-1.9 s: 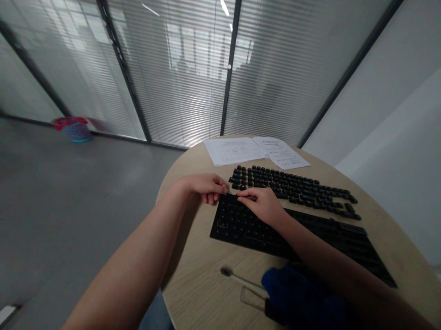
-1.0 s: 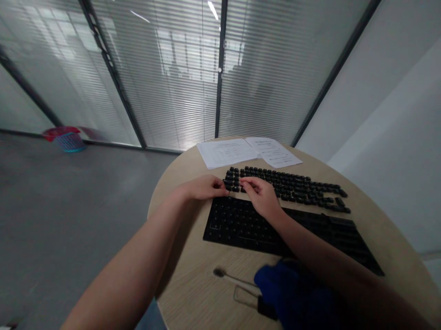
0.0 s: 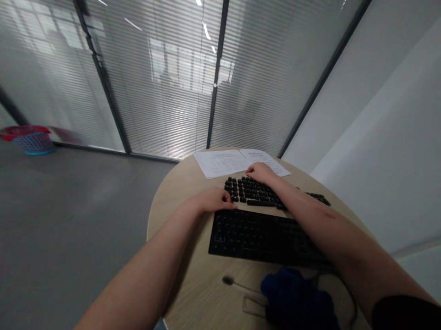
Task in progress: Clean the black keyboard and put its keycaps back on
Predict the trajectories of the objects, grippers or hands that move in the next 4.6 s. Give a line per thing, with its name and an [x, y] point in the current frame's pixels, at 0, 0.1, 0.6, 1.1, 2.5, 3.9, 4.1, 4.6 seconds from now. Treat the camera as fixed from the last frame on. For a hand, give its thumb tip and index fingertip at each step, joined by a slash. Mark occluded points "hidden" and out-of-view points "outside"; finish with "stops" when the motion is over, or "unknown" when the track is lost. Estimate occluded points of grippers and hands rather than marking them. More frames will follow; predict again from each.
black keycap: [244, 178] [244, 178] [242, 177] [242, 177] [237, 209] hidden hidden [238, 210]
left hand: [235, 208]/[226, 210] [235, 208]/[227, 210] [236, 208]/[226, 209] [237, 207]/[225, 210] [234, 205]/[225, 210] [241, 208]/[231, 211] [239, 193]/[227, 202] [224, 166]/[217, 184]
right hand: [248, 175]/[246, 175] [246, 176]/[245, 175] [243, 176]/[243, 176] [243, 178]/[242, 176] [240, 213]/[237, 214] [260, 181]/[255, 180] [256, 176]/[254, 176] [248, 178]/[247, 177]

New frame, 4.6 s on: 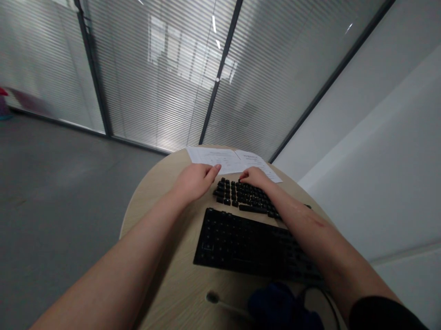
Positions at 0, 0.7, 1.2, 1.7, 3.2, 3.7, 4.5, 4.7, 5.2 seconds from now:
black keycap: [240, 182] [238, 172] [235, 214] [234, 216] hidden hidden hidden hidden hidden
black keycap: hidden hidden hidden hidden hidden [246, 181] [246, 209] [241, 215] [236, 217]
left hand: [222, 166]/[211, 185] [224, 177]/[212, 189] [226, 204]/[218, 207] [226, 210]/[220, 210] [233, 217]/[236, 222] [233, 216]/[235, 221] [230, 215]/[239, 219] [232, 212]/[237, 217] [233, 207]/[235, 210]
right hand: [242, 181]/[240, 180] [239, 175]/[238, 173] [238, 217]/[236, 215] [238, 219]/[235, 217] [263, 187]/[258, 186] [248, 182]/[247, 180] [249, 213]/[248, 210] [245, 219]/[243, 215] [241, 221]/[239, 220]

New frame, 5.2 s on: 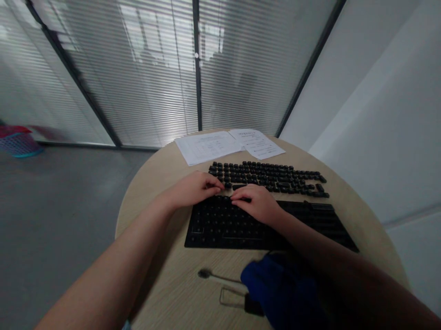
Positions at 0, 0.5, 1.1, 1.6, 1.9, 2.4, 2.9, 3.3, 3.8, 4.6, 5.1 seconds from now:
black keycap: hidden hidden hidden hidden [245, 162] [241, 161] [245, 170] [239, 196] [240, 197] stops
left hand: [219, 190]/[224, 192] [220, 192]/[225, 194] [226, 199]/[231, 201] [225, 200]/[233, 201] [225, 201]/[232, 202] [227, 197]/[232, 196] [224, 196]/[229, 197] [224, 192]/[229, 191] [218, 181]/[223, 179] [219, 182]/[224, 181] [224, 189]/[229, 190]
right hand: [233, 202]/[230, 201] [233, 203]/[232, 204] [249, 179]/[245, 181] [251, 160]/[249, 160] [247, 161]/[244, 159] [242, 159]/[240, 159] [244, 170]/[244, 166] [241, 199]/[239, 195] [243, 200]/[240, 197] [243, 202]/[240, 200] [243, 202]/[239, 204]

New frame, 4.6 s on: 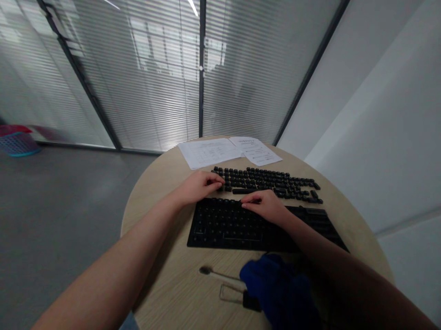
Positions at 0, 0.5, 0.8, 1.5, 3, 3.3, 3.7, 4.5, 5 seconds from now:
black keycap: hidden hidden hidden hidden [245, 167] [244, 161] [251, 195] [246, 203] [246, 203]
left hand: [221, 186]/[225, 185] [225, 193]/[230, 194] [228, 198]/[232, 199] [230, 201]/[233, 200] [231, 204]/[243, 204] [231, 204]/[243, 202] [233, 205]/[246, 193] stops
right hand: [243, 205]/[240, 204] [243, 206]/[239, 207] [243, 205]/[238, 206] [242, 205]/[239, 206] [246, 165]/[244, 166] [246, 164]/[243, 162] [253, 199]/[252, 194] [249, 206]/[246, 204] [249, 207]/[246, 205]

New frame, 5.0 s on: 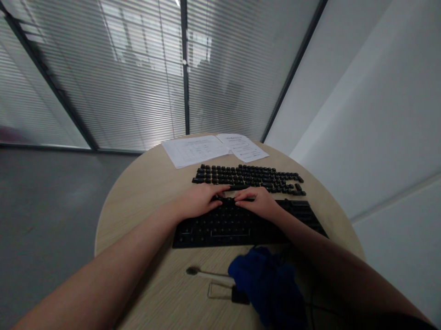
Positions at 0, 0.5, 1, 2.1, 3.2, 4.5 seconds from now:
black keycap: hidden hidden hidden [238, 160] [232, 198] hidden
left hand: [220, 203]/[230, 188] [220, 203]/[231, 189] [221, 200]/[235, 200] [214, 200]/[228, 189] [222, 197]/[224, 197] [228, 201]/[235, 199]
right hand: [236, 204]/[233, 202] [237, 203]/[234, 205] [257, 174]/[251, 173] [239, 164]/[237, 161] [237, 200]/[233, 201] [256, 165]/[254, 164]

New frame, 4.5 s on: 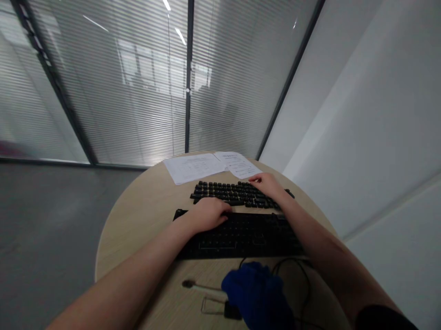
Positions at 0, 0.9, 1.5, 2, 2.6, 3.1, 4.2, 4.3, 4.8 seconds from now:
black keycap: hidden [237, 182] [238, 208] [235, 213] [236, 215] hidden hidden hidden hidden
black keycap: hidden hidden hidden hidden hidden hidden [245, 179] [249, 192] [244, 211]
left hand: [224, 216]/[231, 214] [222, 216]/[230, 216] [224, 217]/[230, 213] [224, 216]/[230, 213] [229, 220]/[240, 213] stops
right hand: [251, 182]/[249, 181] [238, 181]/[236, 181] [241, 212]/[239, 211] [238, 216]/[235, 216] [238, 216]/[237, 201] [252, 185]/[249, 184] [246, 182]/[245, 180] [248, 193]/[247, 190] [246, 215]/[244, 212]

